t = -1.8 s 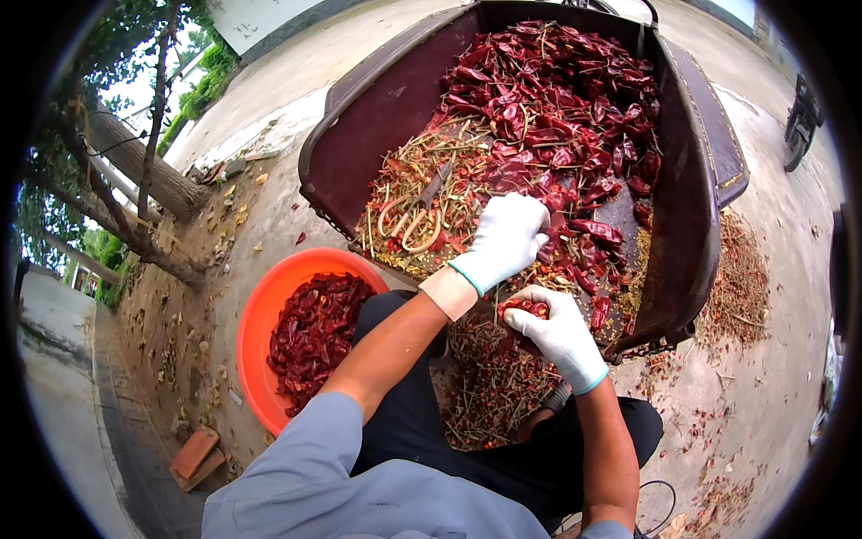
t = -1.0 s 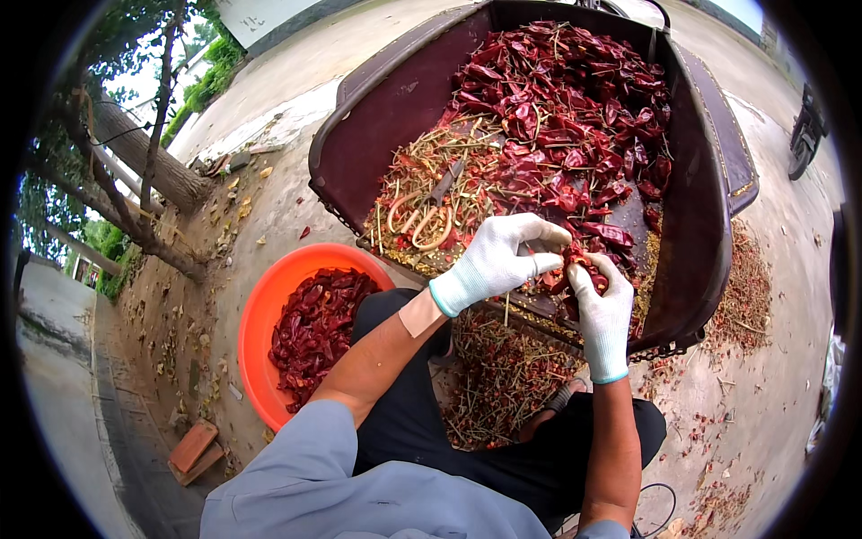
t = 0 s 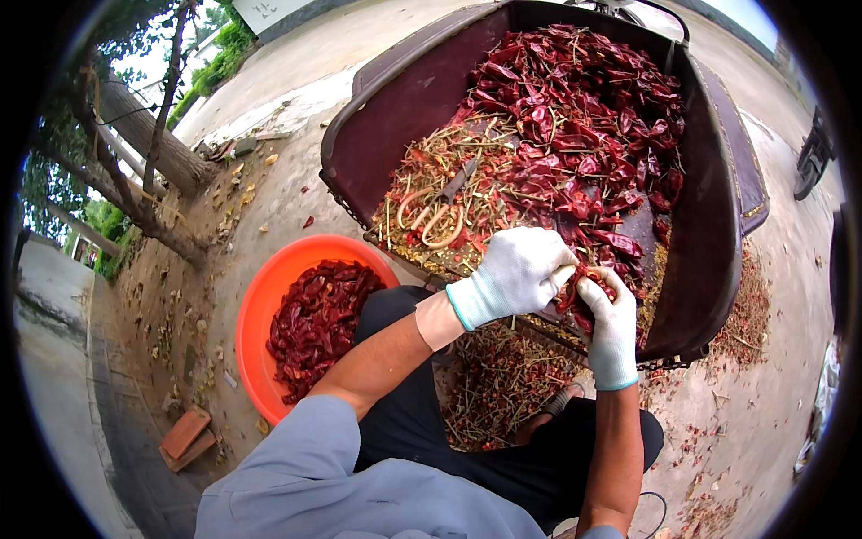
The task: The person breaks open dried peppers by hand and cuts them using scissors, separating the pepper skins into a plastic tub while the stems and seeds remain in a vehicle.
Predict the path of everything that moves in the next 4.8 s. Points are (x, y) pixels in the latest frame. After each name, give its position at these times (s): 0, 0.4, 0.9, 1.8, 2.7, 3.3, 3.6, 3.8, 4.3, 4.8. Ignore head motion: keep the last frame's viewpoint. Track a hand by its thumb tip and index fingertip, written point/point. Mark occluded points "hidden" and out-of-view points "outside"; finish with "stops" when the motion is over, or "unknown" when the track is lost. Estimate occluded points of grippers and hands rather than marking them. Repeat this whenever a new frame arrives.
scissors with tan handles: (440, 205) (440, 205) (440, 205) (461, 194) (559, 280) (562, 276) (566, 284) (564, 283) (495, 271) (491, 246)
handful of dried red peppers: (579, 290) (581, 294) (586, 279) (614, 277) (598, 290) (585, 299) (587, 295) (588, 293) (629, 286) (624, 282)
left hand: (569, 265)/(571, 259) (569, 260)/(571, 262) (566, 258)/(565, 252) (456, 208)/(452, 176) (553, 284)/(574, 259) (551, 289)/(575, 245) (546, 294)/(575, 252) (558, 286)/(568, 263) (508, 276)/(498, 246) (511, 234)/(488, 247)
right hand: (587, 279)/(579, 274) (596, 281)/(582, 274) (598, 267)/(591, 258) (614, 267)/(612, 246) (601, 281)/(599, 263) (597, 278)/(587, 269) (599, 276)/(598, 264) (598, 274)/(595, 265) (645, 257)/(646, 252) (640, 252)/(641, 246)

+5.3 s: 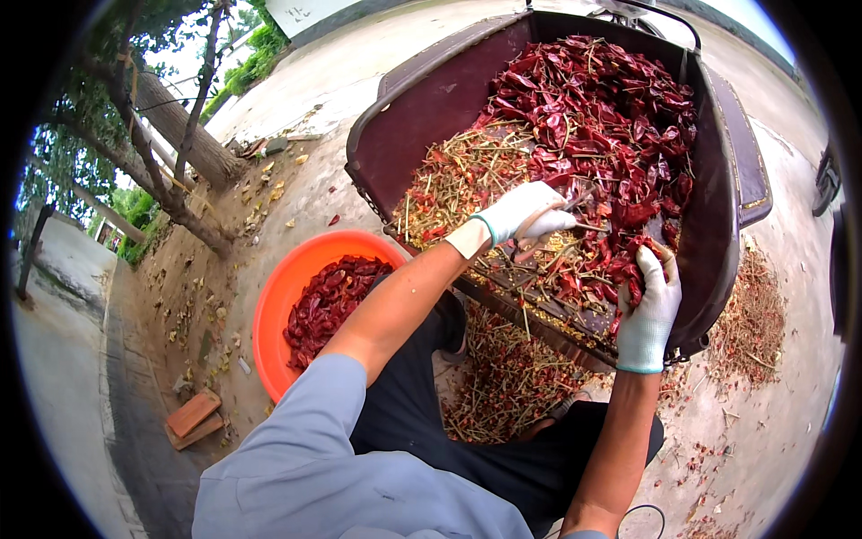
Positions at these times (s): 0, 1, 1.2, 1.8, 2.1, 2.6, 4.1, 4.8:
scissors with tan handles: (555, 206) (479, 180) (450, 195) stops
handful of dried red peppers: (630, 278) (626, 273) (622, 274) (615, 273) (616, 276) (611, 280) (603, 277) (599, 278)
left hand: (574, 222)/(548, 229) (502, 210)/(501, 199) (545, 272)/(547, 256) (522, 200)/(520, 196) (496, 188)/(497, 186) (528, 202)/(517, 195) (528, 190)/(526, 183) (504, 194)/(494, 188)
right hand: (647, 248)/(649, 242) (646, 239)/(643, 228) (642, 236)/(637, 231) (626, 237)/(619, 231) (625, 237)/(618, 232) (623, 243)/(616, 240) (610, 245)/(603, 240) (602, 251)/(594, 247)

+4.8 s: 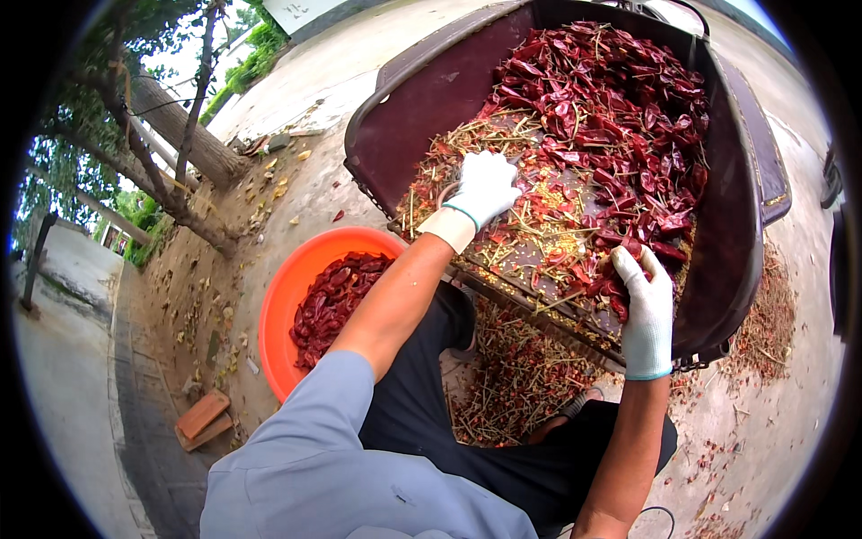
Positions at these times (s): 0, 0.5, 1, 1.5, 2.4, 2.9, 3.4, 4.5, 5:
left hand: (517, 188)/(506, 182) (518, 188)/(511, 182) (521, 171)/(517, 171) (559, 205)/(559, 201) (494, 172)/(493, 164) (479, 190)/(486, 193) (510, 196)/(511, 192) (508, 173)/(507, 168) (516, 189)/(519, 180)

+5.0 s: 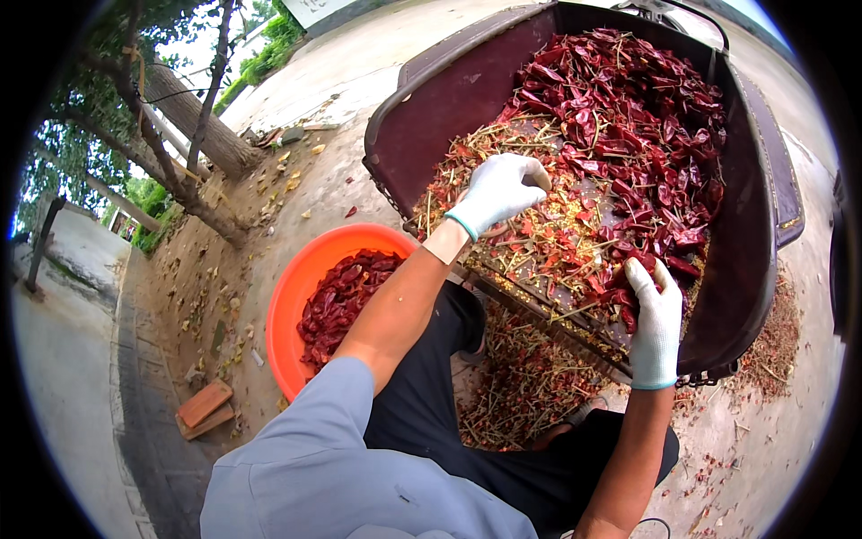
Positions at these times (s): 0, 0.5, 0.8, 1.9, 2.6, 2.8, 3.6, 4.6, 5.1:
handful of dried red peppers: (629, 287) (589, 285) (595, 292) (573, 338) (544, 343) (513, 356) (589, 311) (575, 306) (531, 336)
left hand: (538, 195)/(541, 187) (585, 242)/(583, 235) (590, 264)/(584, 261) (559, 227)/(551, 235) (590, 283)/(591, 273) (580, 259)/(575, 253) (586, 270)/(583, 266) (569, 278)/(564, 264) (547, 373)/(534, 288)
right hand: (634, 259)/(627, 257) (595, 256)/(589, 249) (605, 269)/(599, 264) (548, 342)/(552, 342) (512, 355)/(532, 352) (487, 369)/(507, 361) (609, 282)/(600, 275) (582, 280)/(582, 264) (557, 291)/(532, 299)

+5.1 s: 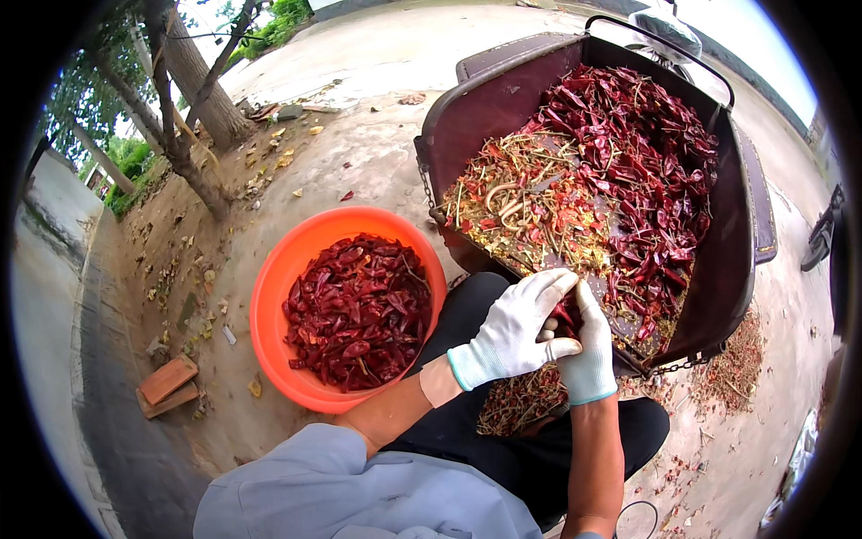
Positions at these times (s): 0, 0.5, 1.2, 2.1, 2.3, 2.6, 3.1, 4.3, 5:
handful of dried red peppers: (563, 317) (477, 321) hidden hidden hidden hidden hidden hidden hidden
left hand: (578, 348)/(573, 274) (500, 327)/(492, 294) (352, 297)/(345, 280) (553, 212)/(546, 201) (561, 219)/(550, 203) (558, 213)/(553, 206) (558, 198)/(553, 192) (583, 206)/(575, 196) (446, 252)/(450, 242)
right hand: (584, 281)/(563, 286) (501, 310)/(479, 300) (456, 302)/(454, 292) (649, 247)/(648, 241) (650, 252)/(649, 246) (646, 247)/(646, 242) (644, 244)/(641, 238) (660, 244)/(650, 240) (709, 251)/(699, 238)

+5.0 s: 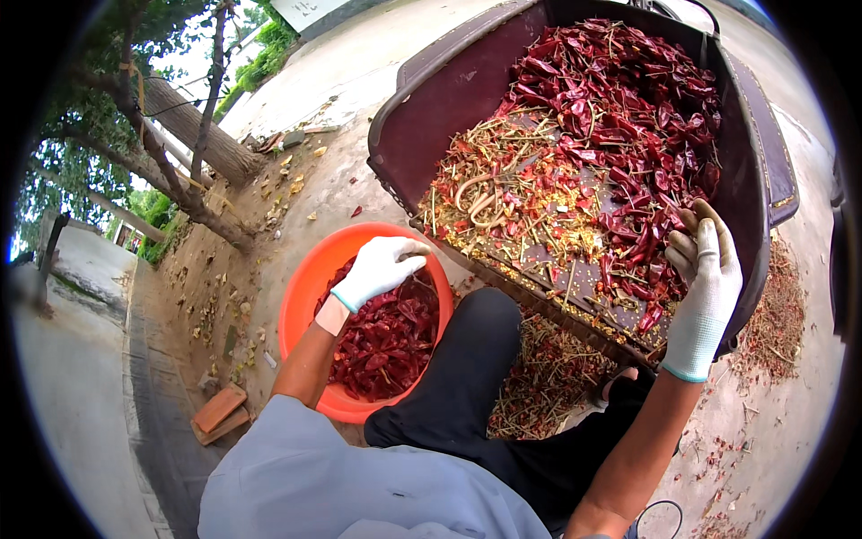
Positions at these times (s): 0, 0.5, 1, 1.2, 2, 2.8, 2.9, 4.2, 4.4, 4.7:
broad dried red pepper: hidden hidden (638, 217) (643, 239) (670, 264) hidden hidden (659, 315) (640, 308) (639, 311)
long dried red pepper: hidden hidden hidden hidden hidden hidden hidden (607, 194) (611, 202) (632, 266)
left hand: (425, 263)/(430, 251) (640, 242)/(629, 229) (625, 234)/(618, 223) (636, 263)/(631, 251) (617, 234)/(616, 215) (625, 264)/(624, 241) (624, 264)/(623, 243) (594, 199)/(589, 197) (596, 205)/(598, 202) (617, 266)/(624, 253)
right hand: (708, 218)/(696, 202) (712, 223)/(700, 206) (656, 235)/(661, 224) (648, 239)/(649, 231) (704, 244)/(680, 233) (638, 267)/(642, 247) (637, 267)/(640, 249) (660, 250)/(655, 261) (646, 250)/(630, 252) (652, 246)/(634, 257)

